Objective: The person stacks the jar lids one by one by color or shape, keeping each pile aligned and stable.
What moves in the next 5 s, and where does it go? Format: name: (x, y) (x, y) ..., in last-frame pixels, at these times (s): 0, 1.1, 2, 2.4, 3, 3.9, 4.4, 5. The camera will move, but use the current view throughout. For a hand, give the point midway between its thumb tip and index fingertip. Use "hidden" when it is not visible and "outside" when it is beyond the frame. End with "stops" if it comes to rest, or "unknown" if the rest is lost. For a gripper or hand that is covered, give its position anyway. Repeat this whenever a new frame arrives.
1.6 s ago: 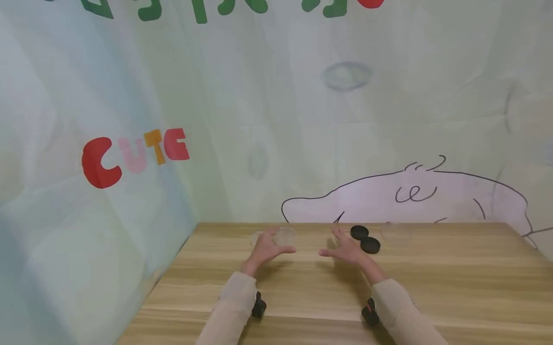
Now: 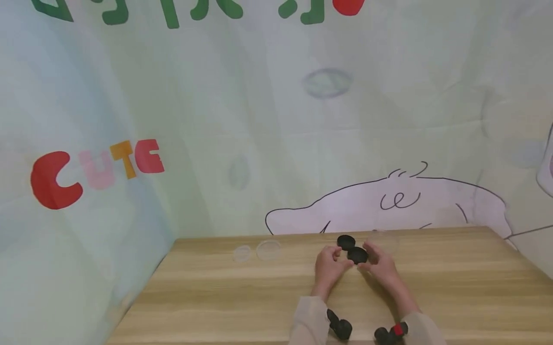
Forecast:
black round lid: (358, 255) (358, 258) (337, 240) (313, 260) (295, 280) (294, 286) stops
left hand: (337, 254) (339, 256) (317, 236) (296, 258) (281, 277) (282, 283) (282, 283) (280, 273)
right hand: (351, 250) (345, 256) (323, 237) (302, 257) (283, 276) (282, 283) (286, 280) (296, 264)

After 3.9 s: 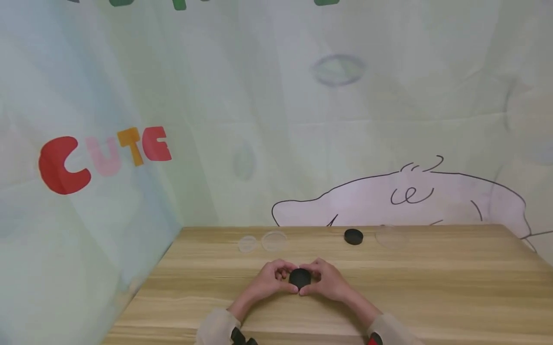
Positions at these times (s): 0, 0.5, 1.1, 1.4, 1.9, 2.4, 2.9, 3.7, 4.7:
left hand: (288, 275) (288, 275) (286, 266) (291, 251) (342, 240) (342, 238) (337, 240) (339, 245) (338, 230)
right hand: (288, 275) (292, 273) (302, 257) (329, 234) (352, 226) (348, 231) (348, 235) (344, 243) (342, 230)

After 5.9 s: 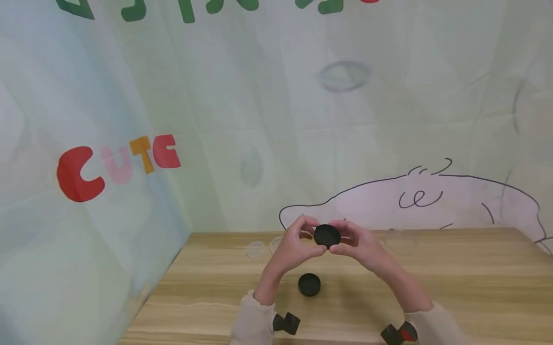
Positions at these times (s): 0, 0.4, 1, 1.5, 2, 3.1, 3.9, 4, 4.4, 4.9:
black round lid: (327, 236) (311, 258) (308, 272) (308, 279) stops
left hand: (312, 236) (296, 258) (293, 271) (293, 277) (296, 279) (297, 278) (345, 220) (357, 222) (375, 239) (382, 246)
right hand: (317, 236) (301, 256) (298, 268) (298, 275) (299, 277) (300, 276) (364, 220) (378, 218) (403, 233) (399, 241)

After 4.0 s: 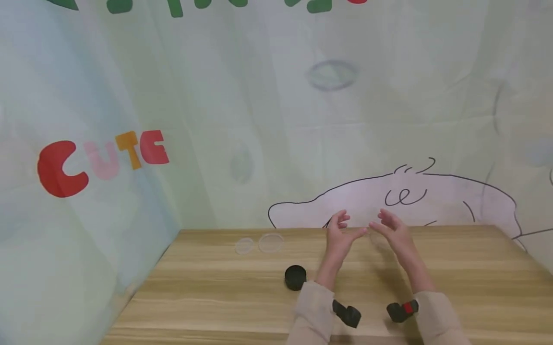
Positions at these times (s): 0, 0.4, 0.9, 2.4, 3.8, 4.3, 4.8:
large clear lid: (383, 239) (383, 239) (387, 240) (373, 226) (353, 279) (352, 279) (343, 279)
left hand: (344, 219) (361, 236) (368, 242) (353, 226) (333, 282) (332, 281) (298, 237)
right hand: (364, 215) (388, 230) (384, 238) (370, 226) (347, 276) (347, 275) (339, 242)

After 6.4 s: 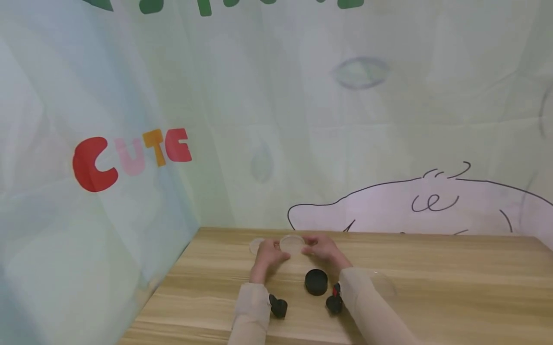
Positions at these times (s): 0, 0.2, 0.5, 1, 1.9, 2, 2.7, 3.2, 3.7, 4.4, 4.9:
medium translucent lid: (292, 244) (293, 244) (295, 242) (320, 224) (379, 265) (378, 269) (376, 286) stops
left hand: (275, 249) (276, 250) (278, 247) (300, 227) (359, 262) (359, 266) (357, 282) (357, 283) (354, 274) (252, 221) (229, 236)
right hand: (292, 242) (292, 242) (294, 239) (321, 225) (377, 260) (376, 262) (373, 281) (373, 281) (371, 262) (275, 212) (256, 238)

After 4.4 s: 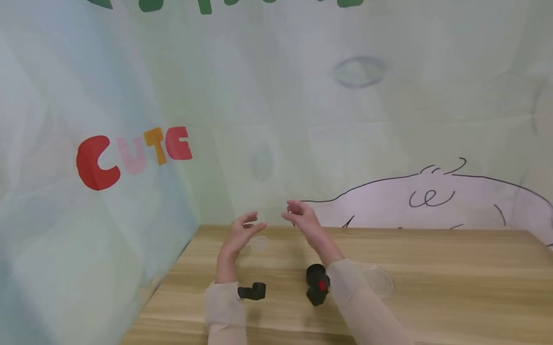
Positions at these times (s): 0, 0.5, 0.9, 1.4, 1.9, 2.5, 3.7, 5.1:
small translucent lid: (259, 243) (259, 243) (259, 244) (260, 244) (252, 231) (252, 202) (372, 242) hidden
left hand: (253, 218) (230, 233) (240, 241) (246, 245) (238, 233) (238, 206) (360, 237) unknown
right hand: (276, 209) (256, 234) (258, 240) (255, 242) (247, 229) (249, 201) (366, 236) unknown

